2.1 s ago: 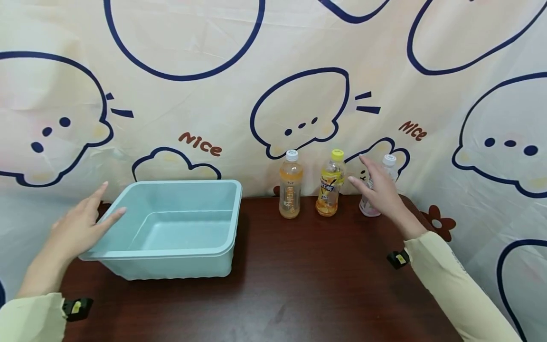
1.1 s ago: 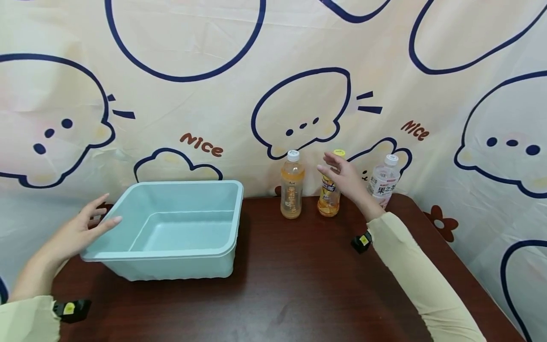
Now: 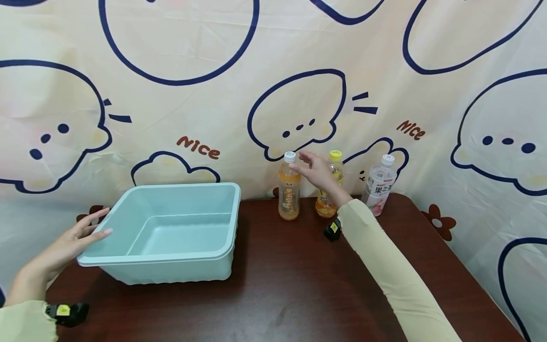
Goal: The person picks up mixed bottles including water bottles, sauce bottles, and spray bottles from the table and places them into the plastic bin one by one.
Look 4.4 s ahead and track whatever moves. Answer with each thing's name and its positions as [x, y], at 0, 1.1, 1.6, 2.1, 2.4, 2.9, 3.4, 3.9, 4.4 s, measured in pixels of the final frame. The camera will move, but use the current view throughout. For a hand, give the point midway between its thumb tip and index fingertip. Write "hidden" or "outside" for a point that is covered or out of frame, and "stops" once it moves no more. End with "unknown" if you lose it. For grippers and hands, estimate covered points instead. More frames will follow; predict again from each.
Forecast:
white-capped amber tea bottle: [289, 189] [289, 189] [289, 188] [286, 186] [286, 183] [281, 176] [278, 164] [272, 158] [266, 152]
right hand: [289, 157] [281, 158] [280, 158] [281, 153] [280, 150] [273, 142] [271, 129] [266, 120] [258, 113]

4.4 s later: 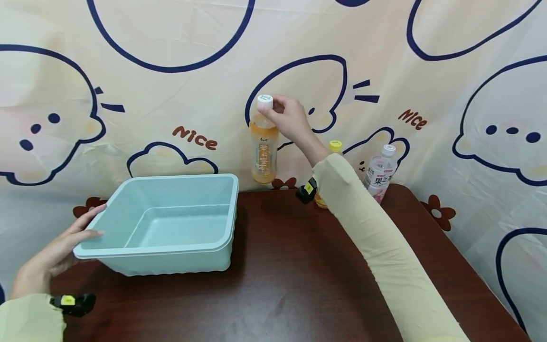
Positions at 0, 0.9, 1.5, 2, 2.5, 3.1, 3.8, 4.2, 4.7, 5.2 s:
white-capped amber tea bottle: [264, 143] [244, 135] [225, 141] [217, 150] [216, 161] [216, 173] [214, 185] [214, 189] [214, 192] [215, 196]
right hand: [256, 103] [234, 91] [213, 97] [205, 106] [205, 121] [201, 135] [199, 150] [199, 153] [199, 157] [201, 160]

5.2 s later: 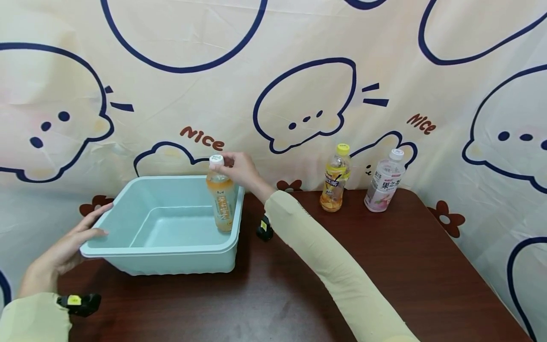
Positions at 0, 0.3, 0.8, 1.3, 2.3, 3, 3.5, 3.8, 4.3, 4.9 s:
right hand: [208, 161] [209, 163] [208, 164] [204, 166] [199, 171] [205, 164] [215, 157] [222, 152] [236, 144] [252, 137]

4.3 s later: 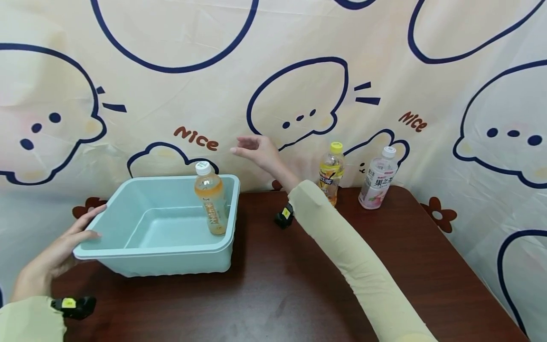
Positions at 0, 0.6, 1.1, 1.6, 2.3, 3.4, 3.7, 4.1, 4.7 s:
right hand: [229, 144] [246, 136] [260, 135] [276, 130] [300, 126] [329, 129] [332, 132] [334, 138] [332, 144]

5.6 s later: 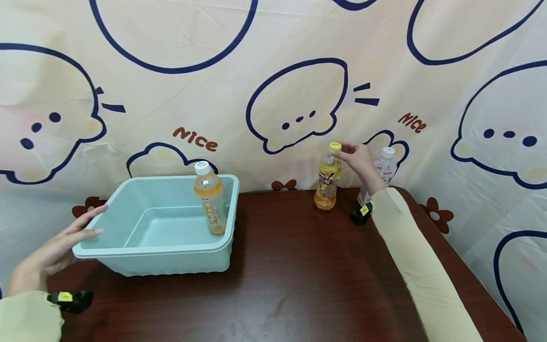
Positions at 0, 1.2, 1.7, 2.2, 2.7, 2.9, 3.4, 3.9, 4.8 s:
yellow-capped iced tea bottle: [328, 179] [326, 177] [324, 172] [318, 169] [313, 164] [310, 161] [303, 158] [296, 155] [281, 148]
right hand: [329, 147] [329, 146] [326, 139] [319, 133] [312, 126] [310, 124] [302, 119] [295, 116] [281, 104]

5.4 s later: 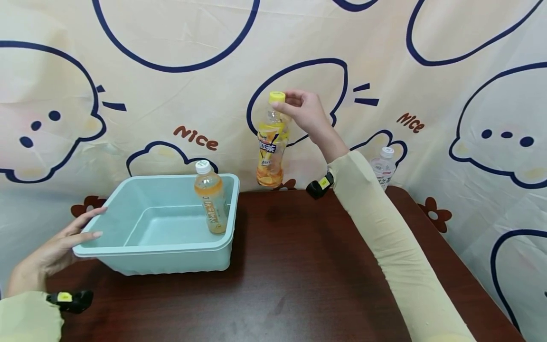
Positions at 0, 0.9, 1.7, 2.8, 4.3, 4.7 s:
yellow-capped iced tea bottle: [272, 143] [250, 144] [229, 149] [217, 162] [203, 178] [202, 183]
right hand: [271, 99] [244, 96] [221, 99] [206, 112] [189, 130] [189, 137]

